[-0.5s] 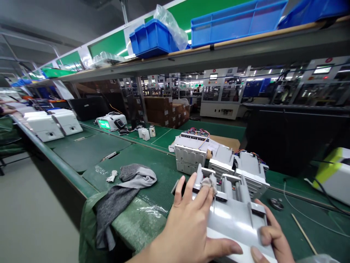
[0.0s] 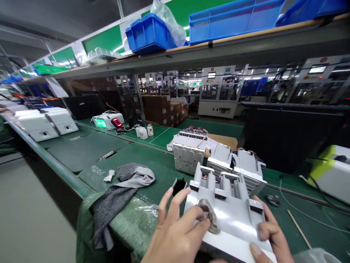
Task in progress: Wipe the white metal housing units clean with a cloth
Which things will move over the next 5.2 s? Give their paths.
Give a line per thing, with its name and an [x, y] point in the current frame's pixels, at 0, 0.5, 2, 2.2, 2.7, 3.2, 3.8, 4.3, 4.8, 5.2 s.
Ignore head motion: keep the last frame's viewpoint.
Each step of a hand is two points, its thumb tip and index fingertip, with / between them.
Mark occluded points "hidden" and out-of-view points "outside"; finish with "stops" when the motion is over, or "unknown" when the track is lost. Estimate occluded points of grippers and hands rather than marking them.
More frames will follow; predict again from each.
small grey wiping cloth: [209, 216] [211, 207] [211, 219] [212, 204] [210, 196] [210, 191] [168, 186] [249, 224] [222, 209] [221, 205]
left hand: [213, 239]/[210, 222] [218, 236]/[212, 205] [205, 237]/[211, 220] outside/[211, 204] [207, 216]/[203, 201] [203, 195]/[202, 197] [176, 183]/[174, 191] [238, 213]/[237, 194] [201, 182]/[210, 180] [199, 183]/[210, 181]

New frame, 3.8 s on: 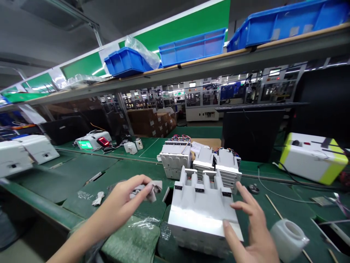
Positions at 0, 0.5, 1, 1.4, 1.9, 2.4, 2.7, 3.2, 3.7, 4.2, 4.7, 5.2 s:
small grey wiping cloth: [149, 191] [213, 207] [200, 202] [199, 199] [208, 203] [207, 185] [209, 190] [209, 186] [208, 184] [211, 184] [216, 188] [219, 188]
left hand: [154, 186]/[156, 194] [202, 199]/[204, 185] [182, 183]/[191, 180] [181, 185]/[191, 181] [182, 184]/[191, 182] [204, 196]/[198, 173] [205, 185]/[208, 187] [195, 169]/[193, 178] [189, 169]/[194, 174] [195, 176]/[190, 178] [194, 187]/[190, 172] [194, 185]/[192, 176]
right hand: [227, 219]/[230, 209] [219, 211]/[218, 201] [208, 202]/[198, 203] [207, 201]/[198, 199] [204, 204]/[209, 209] [209, 183]/[214, 189] [210, 180]/[212, 189] [220, 184]/[222, 186] [226, 196]/[219, 188] [233, 187]/[229, 178] [250, 193]/[239, 186] [248, 186]/[240, 186]

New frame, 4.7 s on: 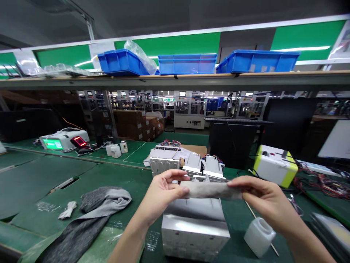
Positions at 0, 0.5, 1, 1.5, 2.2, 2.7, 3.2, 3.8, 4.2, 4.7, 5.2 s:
small grey wiping cloth: [210, 190] [213, 190] [209, 197] [216, 196] [211, 197] [206, 193] [204, 190] [195, 202] [193, 204] [189, 205] [190, 205]
left hand: [192, 189]/[186, 175] [191, 187]/[188, 180] [198, 213]/[201, 190] [216, 215]/[220, 204] [224, 203]/[217, 204] [199, 182]/[209, 188] [193, 178]/[206, 184] [179, 182]/[184, 178] [176, 190]/[182, 183] [176, 195]/[182, 182] [175, 194]/[183, 185]
right hand: [237, 193]/[228, 187] [235, 187]/[229, 188] [220, 184]/[218, 175] [214, 175]/[207, 170] [210, 168]/[208, 167] [214, 185]/[205, 188] [209, 201]/[201, 190] [200, 211]/[195, 211] [191, 218]/[189, 201] [192, 210]/[187, 204] [195, 208]/[189, 199]

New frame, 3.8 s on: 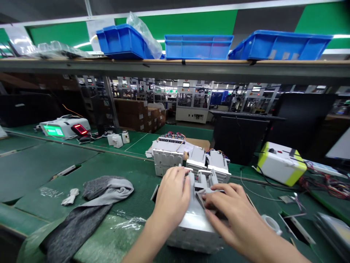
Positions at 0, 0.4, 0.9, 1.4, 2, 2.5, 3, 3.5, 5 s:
left hand: [186, 177]/[191, 172] [182, 184]/[188, 177] [182, 190]/[188, 176] [182, 189]/[190, 180] [183, 188]/[190, 180] [183, 188]/[191, 181] [184, 188]/[191, 181] [182, 189]/[190, 182] [185, 188]/[190, 182]
right hand: [209, 209]/[204, 209] [199, 215]/[196, 197] [201, 207]/[194, 200] [203, 204]/[196, 194] [205, 200]/[195, 197] [205, 201]/[194, 197] [210, 199]/[197, 195] [204, 208]/[198, 196] [208, 196]/[196, 195]

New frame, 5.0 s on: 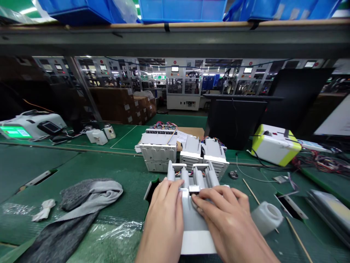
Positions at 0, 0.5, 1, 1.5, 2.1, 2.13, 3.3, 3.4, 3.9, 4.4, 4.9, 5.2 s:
small grey wiping cloth: [197, 202] [203, 197] [209, 201] hidden hidden hidden hidden hidden hidden hidden hidden hidden
left hand: [179, 193]/[185, 182] [179, 192]/[184, 180] [180, 192]/[187, 190] stops
right hand: [209, 203]/[193, 203] [219, 201]/[203, 194] [220, 203]/[204, 195] [219, 197]/[202, 191] [224, 204]/[204, 196] [224, 204]/[204, 195] [217, 210]/[207, 196] [219, 207]/[208, 192] [225, 207]/[205, 192] [222, 201]/[202, 190] [222, 202]/[201, 189] [221, 205]/[201, 189]

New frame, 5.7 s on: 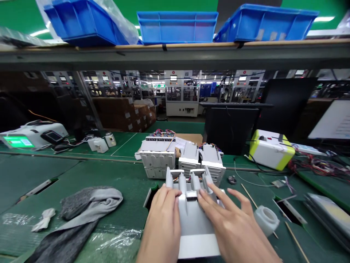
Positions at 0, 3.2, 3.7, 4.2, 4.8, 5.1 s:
small grey wiping cloth: hidden hidden hidden [217, 200] [219, 221] [222, 206]

